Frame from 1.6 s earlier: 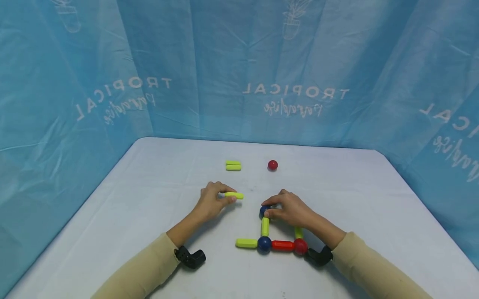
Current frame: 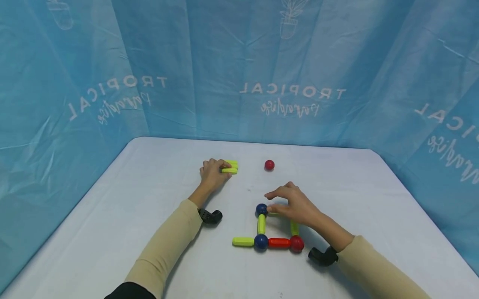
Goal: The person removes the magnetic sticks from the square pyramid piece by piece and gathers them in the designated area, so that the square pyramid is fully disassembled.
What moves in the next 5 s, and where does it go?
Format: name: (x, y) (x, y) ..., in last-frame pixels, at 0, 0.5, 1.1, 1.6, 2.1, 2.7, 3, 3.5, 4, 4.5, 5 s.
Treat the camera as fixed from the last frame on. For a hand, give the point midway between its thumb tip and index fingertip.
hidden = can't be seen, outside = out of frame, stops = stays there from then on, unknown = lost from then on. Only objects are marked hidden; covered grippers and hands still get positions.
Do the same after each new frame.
lime green magnetic stick: (242, 242) (242, 242) (243, 234) (244, 223) (243, 221) (242, 221) (225, 204) (229, 176) stops
lime green magnetic stick: (261, 224) (261, 224) (260, 216) (260, 207) stops
lime green magnetic stick: (275, 215) (275, 215) (276, 204) (275, 196) stops
lime green magnetic stick: (294, 228) (293, 221) (293, 211) (291, 202) (290, 203) (290, 203) (290, 203) (290, 203) (290, 203) hidden hidden
dark blue magnetic ball: (260, 243) (261, 242) (260, 234) (260, 222) stops
dark blue magnetic ball: (261, 209) (261, 209) (261, 204) (260, 196) stops
dark blue magnetic ball: hidden (293, 211) (291, 204) (289, 195) stops
red magnetic stick: (279, 243) (277, 239) (275, 232) (274, 221) stops
left hand: (225, 170) (225, 170) (223, 168) (236, 216) (237, 222) (237, 222) (221, 204) (224, 176) (223, 174) (223, 174) (226, 179)
right hand: (260, 205) (259, 233) (253, 232) (253, 221) (254, 220) (253, 221) (253, 221) (253, 221) (253, 221) (264, 221) (268, 224)

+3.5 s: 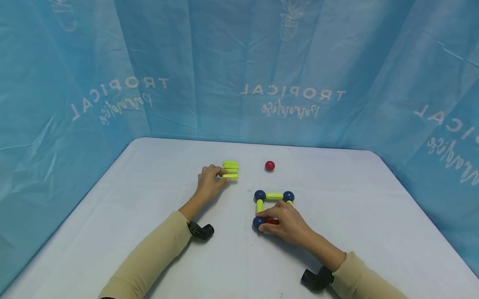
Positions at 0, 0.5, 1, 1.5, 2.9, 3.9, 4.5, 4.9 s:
lime green magnetic stick: (260, 207) (260, 207) (260, 207) (260, 207) (255, 211) (247, 210) (252, 206) (251, 207)
lime green magnetic stick: (274, 197) (274, 197) (274, 197) (274, 197) (271, 200) (273, 203) (280, 205) (281, 208)
lime green magnetic stick: (290, 203) (290, 203) hidden hidden hidden (289, 213) (299, 215) (301, 217)
dark blue magnetic ball: (258, 223) (259, 224) (258, 223) (258, 223) (254, 227) (234, 217) (237, 209) (235, 208)
dark blue magnetic ball: (260, 196) (260, 196) (260, 196) (260, 196) (256, 199) (258, 201) (265, 202) (266, 206)
dark blue magnetic ball: (288, 196) (288, 196) (288, 196) (288, 196) (285, 200) (288, 205) (295, 207) (296, 208)
red magnetic stick: (273, 222) (273, 222) (276, 223) (276, 223) (271, 227) (280, 238) (292, 241) (301, 245)
left hand: (224, 176) (224, 175) (223, 174) (227, 179) (255, 226) (231, 215) (235, 209) (236, 208)
right hand: (253, 221) (253, 221) (264, 222) (268, 224) (264, 228) (273, 238) (284, 242) (290, 244)

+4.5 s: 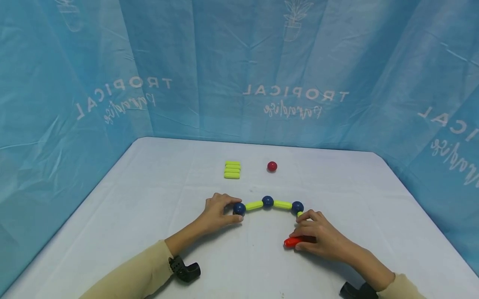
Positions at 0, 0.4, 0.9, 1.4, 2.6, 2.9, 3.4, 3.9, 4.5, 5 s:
lime green magnetic stick: (254, 206) (253, 207) (259, 210) (261, 210) (263, 211) stops
lime green magnetic stick: (282, 205) (283, 208) (285, 211) hidden hidden hidden hidden hidden (290, 210) (292, 211)
lime green magnetic stick: (301, 216) (303, 217) (310, 219) (316, 221) (316, 221) (316, 221) (316, 221) (316, 221) hidden hidden
dark blue magnetic ball: (239, 209) (238, 208) (243, 210) (245, 211) (230, 204) (229, 199) (256, 168) (259, 167) stops
dark blue magnetic ball: (267, 202) (268, 206) (273, 209) (274, 209) (277, 209) stops
dark blue magnetic ball: (297, 208) (298, 209) (304, 210) (309, 211) (309, 211) (309, 211) (309, 211) (309, 211) hidden hidden
red magnetic stick: (294, 242) (303, 245) (314, 250) stops
left hand: (237, 209) (238, 208) (243, 210) (245, 210) (230, 204) (229, 197) (252, 166) (255, 165) stops
right hand: (286, 242) (292, 244) (270, 217) (257, 210) (260, 211) (260, 211) (260, 211) (260, 211) (272, 210) (273, 210)

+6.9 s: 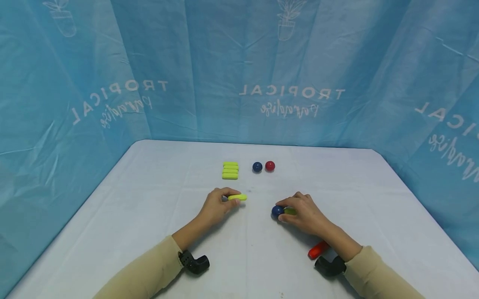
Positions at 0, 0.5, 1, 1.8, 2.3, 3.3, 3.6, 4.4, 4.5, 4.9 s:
lime green magnetic stick: (237, 198) (209, 165) stops
lime green magnetic stick: (290, 212) (290, 212) (290, 212) (286, 213) (279, 215) (271, 218) (276, 216) stops
dark blue magnetic ball: (278, 212) (273, 212) (272, 213) (271, 214) (263, 216) (256, 219) (250, 204) (269, 174) stops
dark blue magnetic ball: hidden hidden hidden (301, 211) (293, 213) (286, 216) (291, 214) stops
red magnetic stick: (318, 250) (318, 250) (318, 250) (318, 250) (304, 254) (296, 258) (300, 257) stops
red magnetic ball: hidden hidden hidden (325, 241) (317, 244) (310, 247) (314, 246) stops
left hand: (235, 196) (207, 164) (202, 161) (201, 158) (229, 183) (255, 217) (249, 203) (265, 173) stops
right hand: (272, 211) (268, 212) (267, 212) (283, 213) (276, 216) (269, 219) (272, 218) stops

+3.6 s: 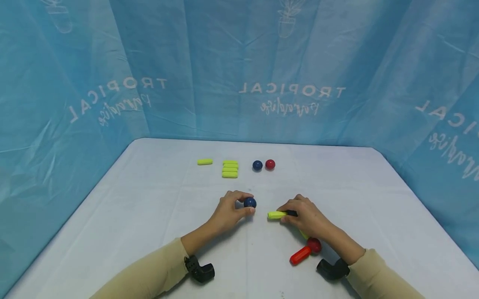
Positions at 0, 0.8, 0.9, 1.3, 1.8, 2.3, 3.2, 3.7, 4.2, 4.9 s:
lime green magnetic stick: (277, 215) (277, 215) (277, 216) (277, 218) (276, 218) (275, 216) (270, 217) (264, 217) (246, 204) (205, 164)
dark blue magnetic ball: (250, 203) (269, 173) stops
dark blue magnetic ball: (292, 213) (292, 214) (292, 215) (292, 214) (292, 215) (291, 214) (286, 217) (280, 219) (276, 220) (280, 218)
left hand: (250, 202) (265, 171) (265, 171) (263, 171) (263, 171) (261, 174) (266, 218) (259, 216) (240, 202) (200, 163)
right hand: (272, 217) (273, 216) (273, 216) (274, 215) (282, 216) (281, 215) (276, 217) (270, 220) (268, 220) (272, 218)

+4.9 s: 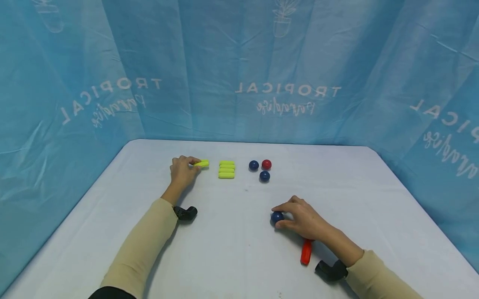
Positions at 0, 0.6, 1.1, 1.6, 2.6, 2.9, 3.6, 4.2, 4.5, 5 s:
lime green magnetic stick: hidden (290, 225) (292, 225) (279, 222) (278, 222) (278, 221) (282, 221) (280, 222) stops
dark blue magnetic ball: (277, 218) (277, 219) (276, 219) (264, 220) (261, 220) (260, 217) (252, 173) stops
red magnetic stick: (306, 252) (306, 252) (306, 252) (300, 245) (301, 243) (301, 243) (301, 243) (301, 243) (301, 243) (306, 241)
left hand: (196, 164) (196, 166) (196, 166) (210, 175) (262, 220) (259, 214) (248, 171) stops
right hand: (269, 218) (280, 220) (286, 228) (274, 223) (272, 223) (273, 222) (277, 221) (277, 222) (283, 220) (287, 220)

